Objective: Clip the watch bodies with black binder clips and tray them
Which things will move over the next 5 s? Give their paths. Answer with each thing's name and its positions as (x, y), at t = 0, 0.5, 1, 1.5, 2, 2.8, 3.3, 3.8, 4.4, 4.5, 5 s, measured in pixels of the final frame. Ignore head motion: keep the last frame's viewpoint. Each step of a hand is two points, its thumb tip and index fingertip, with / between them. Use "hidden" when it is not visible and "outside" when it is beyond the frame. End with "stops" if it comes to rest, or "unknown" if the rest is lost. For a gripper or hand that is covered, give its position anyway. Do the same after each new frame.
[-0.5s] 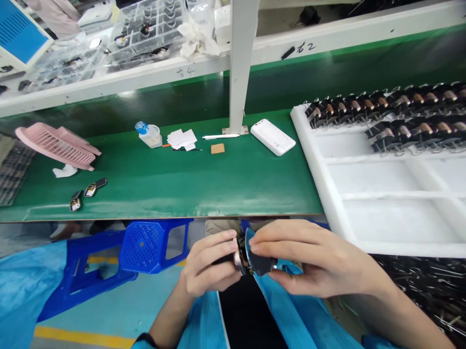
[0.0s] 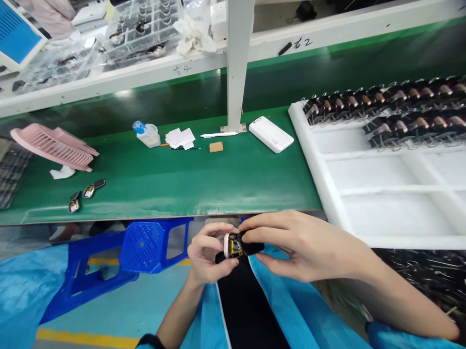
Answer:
rose-gold smartwatch body with black screen: (233, 245) (231, 240) (231, 238) (229, 235) stops
left hand: (239, 262)/(224, 250) (229, 255)/(221, 237) (229, 250)/(222, 244) (229, 247)/(223, 243) stops
right hand: (258, 251)/(242, 246) (254, 248)/(236, 244) (252, 247)/(233, 241) (252, 242)/(241, 236) (252, 238)/(242, 233) (239, 239)/(233, 232) (238, 240)/(232, 234) (236, 240)/(232, 234) (236, 241)/(230, 235) stops

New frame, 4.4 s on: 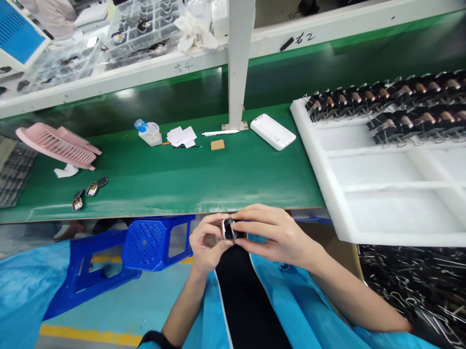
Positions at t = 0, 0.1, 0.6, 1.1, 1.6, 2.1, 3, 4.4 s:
rose-gold smartwatch body with black screen: (229, 229) (229, 229) (228, 229) (228, 229) (237, 236) (242, 230) (248, 221) (252, 210)
left hand: (232, 241)/(224, 238) (232, 241)/(225, 238) (233, 241)/(225, 240) (232, 241)/(225, 239) (238, 249)/(229, 245) (237, 231)/(237, 225) (246, 225)/(241, 216) (254, 210)/(248, 204)
right hand: (238, 237)/(232, 231) (238, 237)/(232, 231) (238, 239)/(229, 233) (236, 239)/(230, 236) (238, 237)/(235, 229) (239, 232)/(243, 230) (252, 224)/(252, 223) outside/(436, 229)

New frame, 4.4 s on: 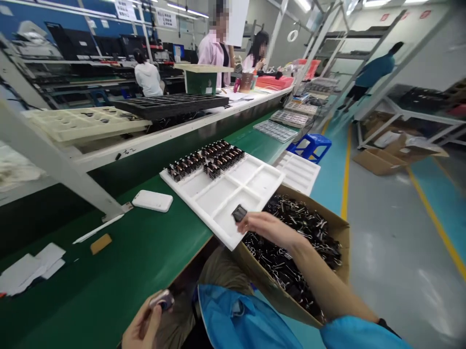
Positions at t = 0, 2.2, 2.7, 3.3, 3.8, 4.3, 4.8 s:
rose-gold smartwatch body with black screen: (162, 301) (132, 303) (120, 346) (125, 329) outside outside (131, 348)
black binder clip: (239, 213) (147, 302) (139, 321) (129, 346) outside outside outside
black binder clip: hidden hidden hidden (227, 266) (148, 320) (142, 339) (145, 335)
left hand: (158, 301)/(159, 294) (142, 314)/(139, 311) (152, 334)/(144, 329) (147, 314)/(155, 315) (139, 340)/(143, 324) (152, 342)/(154, 323) (156, 334)/(155, 311)
right hand: (243, 219)/(237, 226) (270, 229)/(267, 227) unknown

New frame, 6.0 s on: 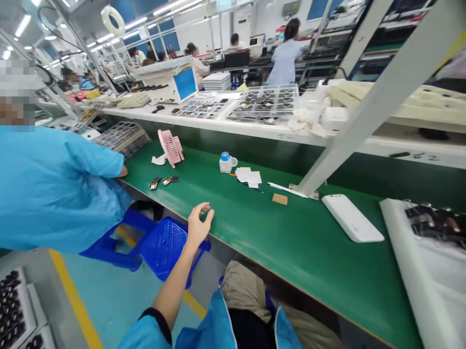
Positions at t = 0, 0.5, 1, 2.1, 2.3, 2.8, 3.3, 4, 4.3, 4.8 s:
rose-gold smartwatch body with black screen: (167, 181) (167, 181) (188, 185) (271, 268) (270, 271) (275, 279) (280, 284) (287, 293) (287, 290) (279, 288)
left hand: (210, 209)/(209, 204) (172, 184)/(166, 177) (193, 188)/(190, 183) (271, 262)/(273, 261) (265, 257)/(270, 264) (270, 267)/(271, 274) (276, 271)/(276, 279) (284, 294)/(275, 291) (283, 292)/(275, 290) (269, 273)/(271, 282)

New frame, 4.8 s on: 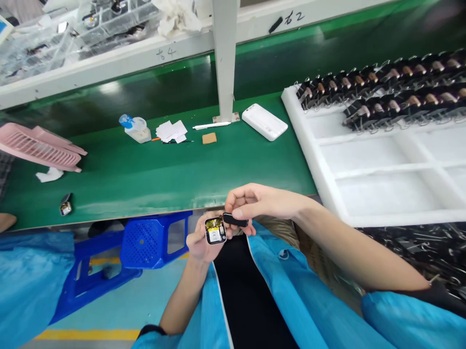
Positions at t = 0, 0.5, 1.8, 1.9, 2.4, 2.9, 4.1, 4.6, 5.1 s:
left hand: (204, 225)/(217, 225) (195, 222)/(212, 227) (219, 241)/(216, 240) (221, 241)/(217, 241) (221, 244)/(215, 238) (226, 245)/(219, 240) stops
right hand: (230, 219)/(230, 216) (218, 220)/(224, 214) (237, 243)/(224, 233) (237, 244)/(224, 232) (239, 234)/(230, 226) (237, 240)/(231, 229) (242, 234)/(236, 228) (235, 241)/(231, 232) (233, 242)/(226, 231)

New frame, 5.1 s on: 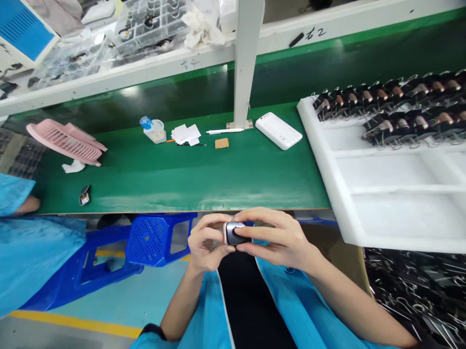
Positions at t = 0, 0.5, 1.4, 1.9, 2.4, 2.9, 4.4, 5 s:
rose-gold smartwatch body with black screen: (232, 234) (233, 233) (233, 234) (233, 235) (227, 231) (250, 229) (249, 201) (193, 220)
left hand: (234, 249)/(227, 243) (235, 248)/(228, 243) (236, 249)/(229, 243) (236, 248)/(228, 244) (232, 245)/(225, 240) (244, 248)/(236, 234) (252, 197)/(249, 194) (194, 217)/(191, 211)
right hand: (242, 245)/(236, 233) (242, 246)/(236, 234) (241, 248)/(236, 237) (241, 247)/(236, 236) (237, 240)/(230, 234) (247, 231)/(246, 232) (456, 214)/(440, 208) (189, 44)/(181, 11)

